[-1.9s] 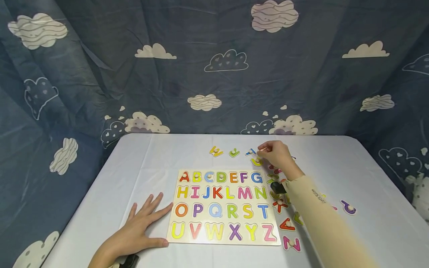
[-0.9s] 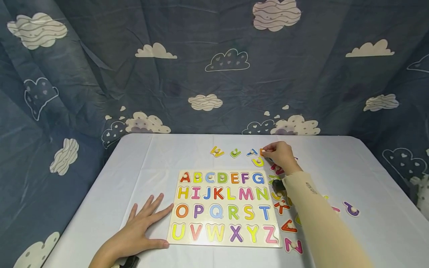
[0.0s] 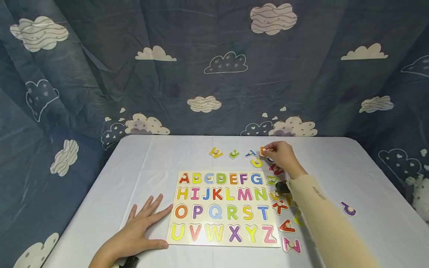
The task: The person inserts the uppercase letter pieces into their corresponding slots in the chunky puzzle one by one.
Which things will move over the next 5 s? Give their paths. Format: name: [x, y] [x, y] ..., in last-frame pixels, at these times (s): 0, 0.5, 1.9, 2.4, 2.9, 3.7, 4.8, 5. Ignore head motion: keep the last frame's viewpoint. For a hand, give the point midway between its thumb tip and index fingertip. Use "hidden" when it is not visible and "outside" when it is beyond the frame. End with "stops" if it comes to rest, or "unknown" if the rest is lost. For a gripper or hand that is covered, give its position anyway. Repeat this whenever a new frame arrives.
orange letter E piece: [263, 151] [263, 153] [233, 176] stops
right hand: [269, 152] [268, 154] [241, 176] [239, 177] [239, 178] [245, 177] [300, 159] [301, 160]

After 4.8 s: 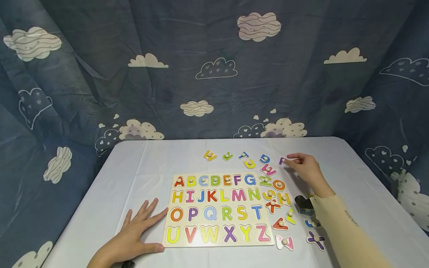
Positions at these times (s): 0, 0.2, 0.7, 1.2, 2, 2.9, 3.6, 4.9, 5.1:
purple letter F piece: [282, 161] [282, 161] [283, 161] [283, 161] [283, 161] [269, 165] [247, 172] [237, 179] [237, 179]
right hand: [291, 159] [292, 159] [290, 160] [289, 160] [289, 160] [274, 164] [252, 171] [243, 178] [243, 179]

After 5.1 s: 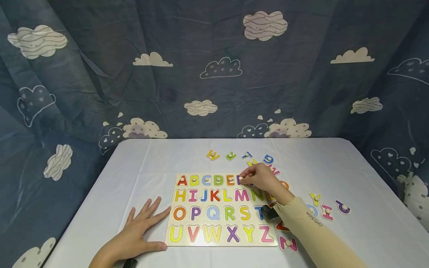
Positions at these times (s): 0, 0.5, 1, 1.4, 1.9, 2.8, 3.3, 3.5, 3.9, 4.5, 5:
blue letter G piece: [268, 159] [268, 159] [268, 159] [268, 159] [268, 159] [280, 159] [281, 159] [281, 160] [281, 162] [275, 168] [265, 172]
right hand: [246, 179] [248, 176] [269, 158] [277, 158] [274, 159] [286, 162] [285, 161] [286, 161] [287, 163] [281, 169] [270, 173]

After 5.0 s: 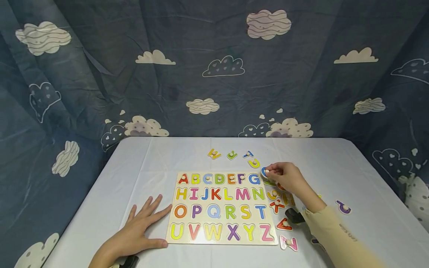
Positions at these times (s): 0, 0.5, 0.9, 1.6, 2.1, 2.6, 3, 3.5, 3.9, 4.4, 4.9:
blue letter G piece: [266, 172] [254, 176] stops
right hand: [271, 173] [260, 177] [258, 178] [258, 178] [258, 179] [258, 178] [258, 179] [262, 176] [275, 179] [286, 185] [291, 199]

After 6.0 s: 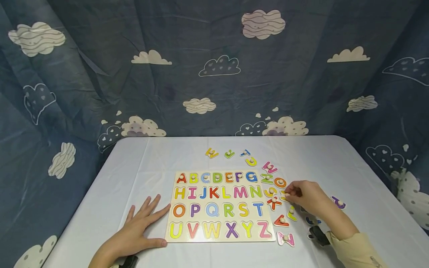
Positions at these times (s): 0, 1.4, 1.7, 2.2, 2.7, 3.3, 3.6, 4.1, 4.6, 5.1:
yellow letter H piece: [286, 196] [276, 191] [260, 187] [230, 186] [206, 186] [186, 189] [181, 191] stops
right hand: [290, 196] [282, 192] [265, 188] [236, 186] [213, 187] [192, 190] [188, 191] [186, 192] [186, 192] [195, 189]

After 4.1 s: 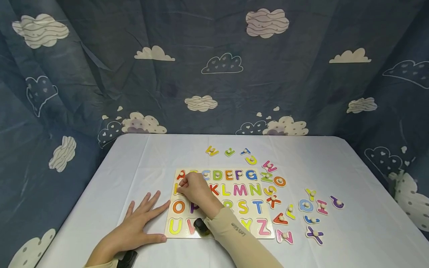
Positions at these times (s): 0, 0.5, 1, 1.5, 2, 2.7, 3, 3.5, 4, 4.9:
pink letter I piece: [322, 207] [322, 207] [322, 207] [322, 207] [322, 207] [322, 207] [322, 207] [323, 207] [323, 207] [314, 202]
right hand: [186, 189] [186, 189] [195, 186] [229, 180] [275, 186] [320, 196] [324, 199] [326, 204] [328, 206] [319, 201]

